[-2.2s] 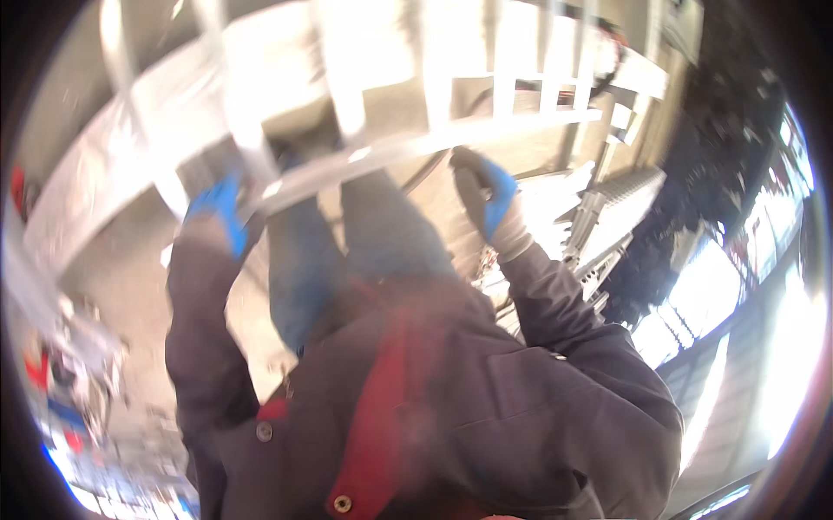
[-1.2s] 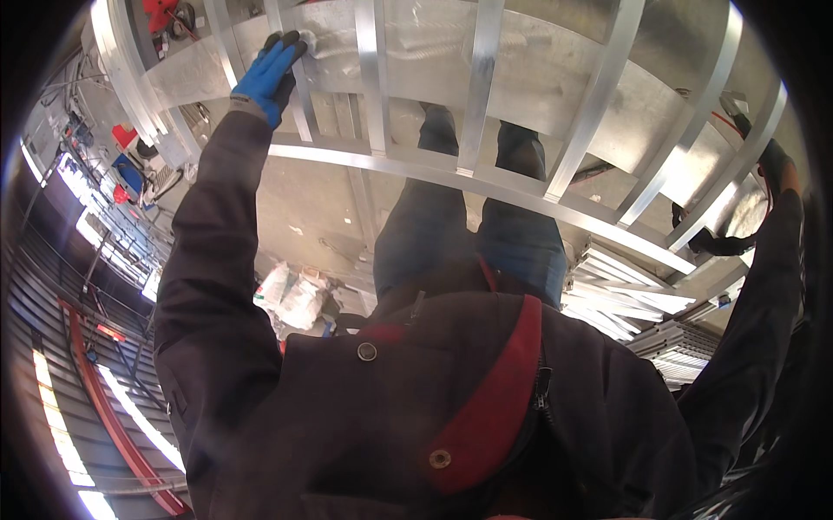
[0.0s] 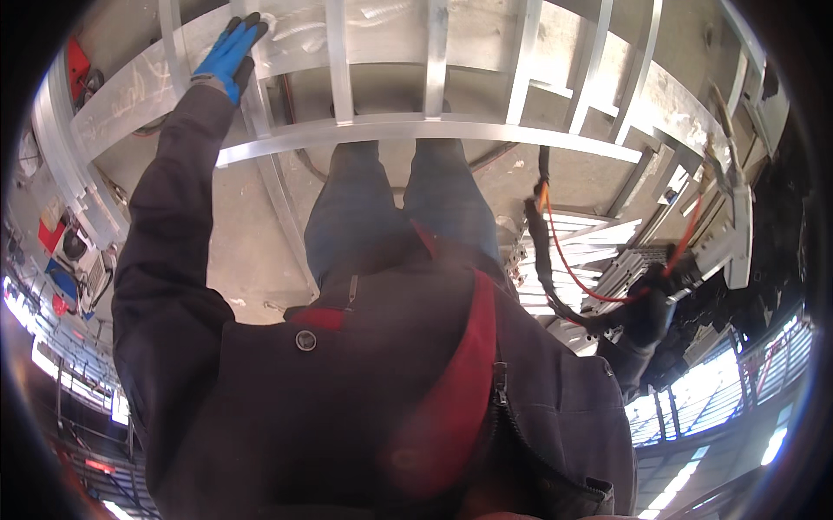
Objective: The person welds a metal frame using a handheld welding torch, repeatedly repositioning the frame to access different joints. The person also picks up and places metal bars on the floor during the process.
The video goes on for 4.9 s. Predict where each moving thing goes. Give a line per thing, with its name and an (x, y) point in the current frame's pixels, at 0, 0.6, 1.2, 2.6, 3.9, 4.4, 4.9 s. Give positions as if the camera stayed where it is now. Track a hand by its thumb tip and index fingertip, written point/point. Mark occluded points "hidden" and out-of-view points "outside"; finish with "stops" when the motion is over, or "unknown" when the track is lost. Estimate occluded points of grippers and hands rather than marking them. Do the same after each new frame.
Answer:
handheld welding torch with cable: (731, 227) (374, 124) (306, 98) (180, 146) (190, 135) stops
left hand: (238, 59)/(265, 25) (256, 45)/(259, 2) (258, 51)/(255, 12) (261, 68)/(260, 7) unknown
right hand: (647, 287)/(653, 248) (483, 238)/(485, 172) (471, 169)/(472, 148) (310, 107)/(326, 100) (294, 115)/(317, 104) (302, 103)/(341, 99) (327, 98)/(362, 95)

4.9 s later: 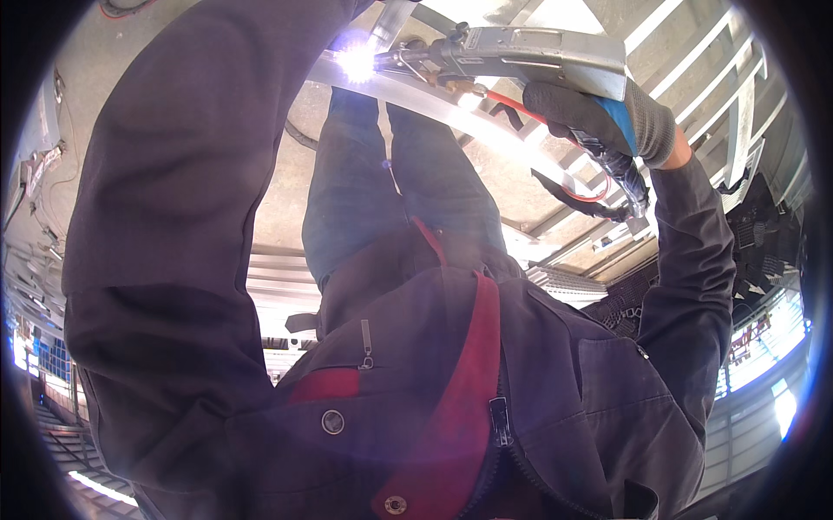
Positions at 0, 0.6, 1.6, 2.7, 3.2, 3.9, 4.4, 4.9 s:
handheld welding torch with cable: (544, 58) (549, 68) (575, 42) outside outside outside outside outside
left hand: outside outside (186, 70)/(201, 57) (197, 51)/(208, 39) stops
right hand: (538, 103)/(550, 116) (551, 114)/(550, 110) (589, 119)/(571, 119) (397, 42)/(393, 30) (402, 30)/(400, 29) (412, 41)/(409, 31) (416, 41)/(421, 34) (431, 47)/(433, 44)

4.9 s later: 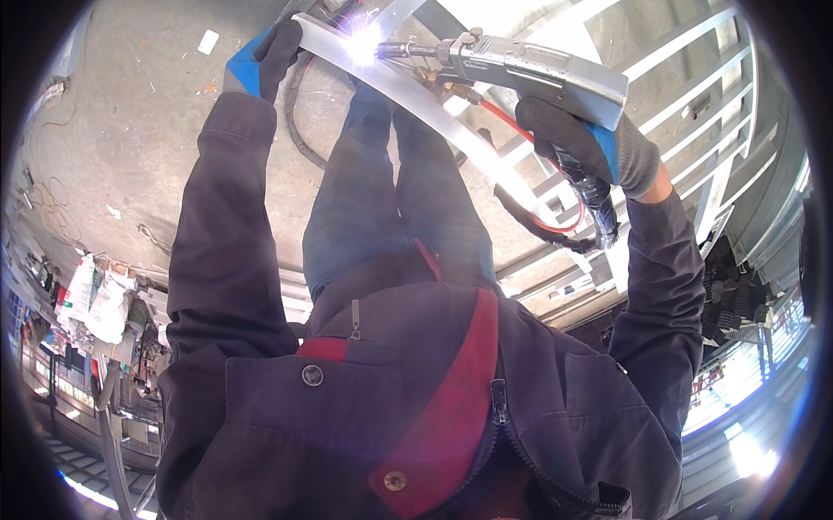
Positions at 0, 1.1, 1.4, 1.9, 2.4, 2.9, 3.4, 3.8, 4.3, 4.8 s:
silver metal railing frame: (674, 52) (586, 140) (608, 159) (658, 174) (713, 199) (728, 192) (728, 192) (728, 192) (697, 133) (685, 198)
handheld welding torch with cable: (544, 74) (681, 280) (645, 325) (594, 356) (648, 313) (648, 210) (642, 199) (641, 227) stops
left hand: (295, 26)/(293, 23) (308, 28)/outside (405, 126)/(417, 86) (407, 116)/(425, 72) (500, 197)/(504, 175) (501, 252)/(489, 229) (502, 238)/(489, 216) (560, 266)/(552, 240) (524, 298)/(512, 269) (450, 240)/(441, 222)
right hand: (536, 125)/(527, 118) (675, 299)/(640, 263) (637, 331)/(620, 310) (591, 354)/(583, 344) (646, 310)/(642, 302) (645, 210)/(642, 206) (637, 211)/(636, 206) (617, 217)/(626, 213) (580, 201)/(585, 205) (567, 211)/(575, 199)

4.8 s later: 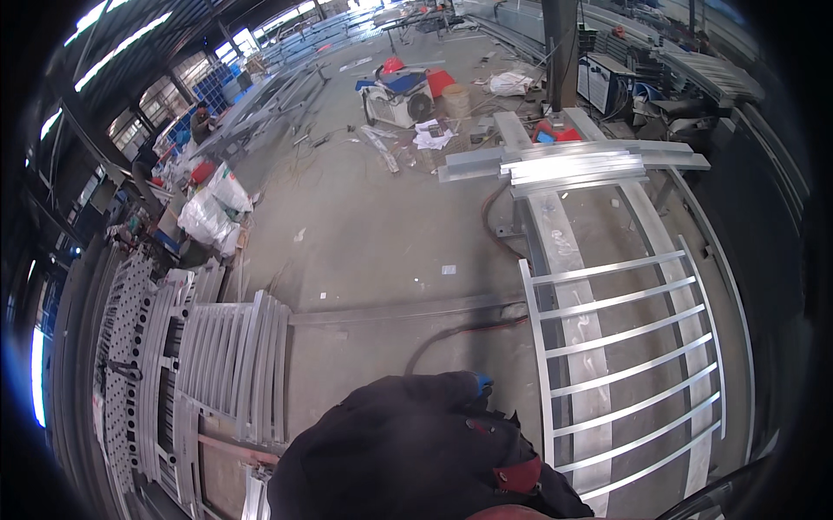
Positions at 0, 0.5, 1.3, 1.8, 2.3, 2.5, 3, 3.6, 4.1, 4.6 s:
silver metal railing frame: (631, 368) (636, 358) (720, 341) (741, 245) (683, 236) (685, 232) (683, 322) (644, 344) (626, 344) (618, 343)
left hand: (488, 393)/(489, 386) (544, 445)/(579, 435) (679, 407)/(701, 373) (752, 294)/(747, 280) (730, 235)/(720, 230) (706, 214)/(699, 212) (607, 255)/(617, 247) (534, 301)/(537, 309) (532, 304)/(531, 310) (468, 385)/(461, 382)
right hand: (554, 455)/(562, 455) outside/(576, 513) (719, 463)/(719, 441) (607, 441)/(598, 432) (600, 332)/(607, 329) (606, 327)/(596, 330) (617, 428)/(603, 437) (582, 443)/(573, 457) (539, 433)/(541, 437) outside

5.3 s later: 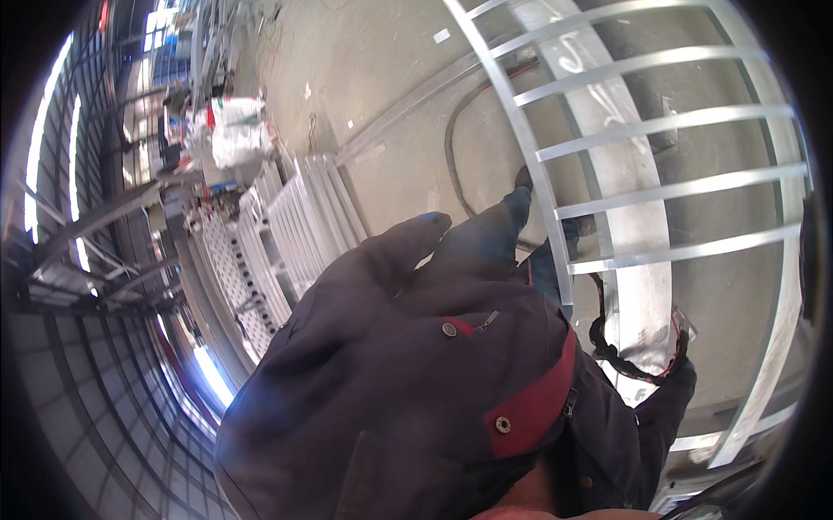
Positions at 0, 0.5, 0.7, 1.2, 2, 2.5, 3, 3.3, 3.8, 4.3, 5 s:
silver metal railing frame: (651, 71) (651, 71) (651, 71) (651, 71) (651, 71) (651, 71) (651, 71) (651, 50) (668, 47) stops
handheld welding torch with cable: (681, 331) (699, 411) (675, 434) (512, 170) (476, 45) outside outside outside stops
left hand: (452, 223)/(449, 221) (503, 216)/(514, 209) (549, 282)/(572, 273) (469, 270)/(492, 281) (453, 158)/(479, 157) (441, 63)/(453, 63) (461, 47)/(473, 58) (471, 28)/(483, 37) (481, 42)/(489, 52) (479, 42)/(487, 50) (473, 28)/(487, 37)
right hand: (693, 358)/(700, 358) (658, 415)/(668, 417) (592, 435)/(608, 438) (485, 336)/(519, 309) (465, 51)/(465, 67) outside/(496, 2) outside outside outside outside outside

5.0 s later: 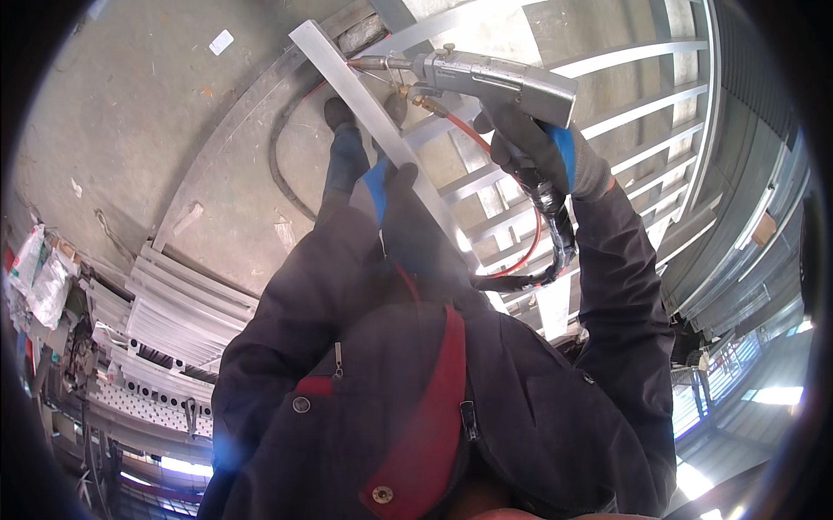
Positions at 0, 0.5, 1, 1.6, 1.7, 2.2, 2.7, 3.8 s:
silver metal railing frame: (612, 143) (609, 149) (611, 150) (612, 153) (612, 153) (610, 141) (607, 174) (606, 180)
handheld welding torch with cable: (505, 84) (506, 85) (507, 89) (507, 96) (508, 96) (573, 148) (551, 190) (529, 177)
left hand: (414, 165)/(417, 156) (411, 168)/(411, 159) (413, 171)/(409, 159) (413, 166)/(412, 160) (414, 166)/(413, 158) (406, 169)/(407, 152) (338, 105)/(350, 104) (346, 99)/(347, 102)
right hand: (495, 132)/(486, 129) (500, 127)/(487, 126) (494, 153)/(488, 123) (504, 142)/(492, 140) (505, 139)/(492, 139) (569, 184)/(544, 175) (550, 226)/(534, 202) (524, 211)/(512, 199)

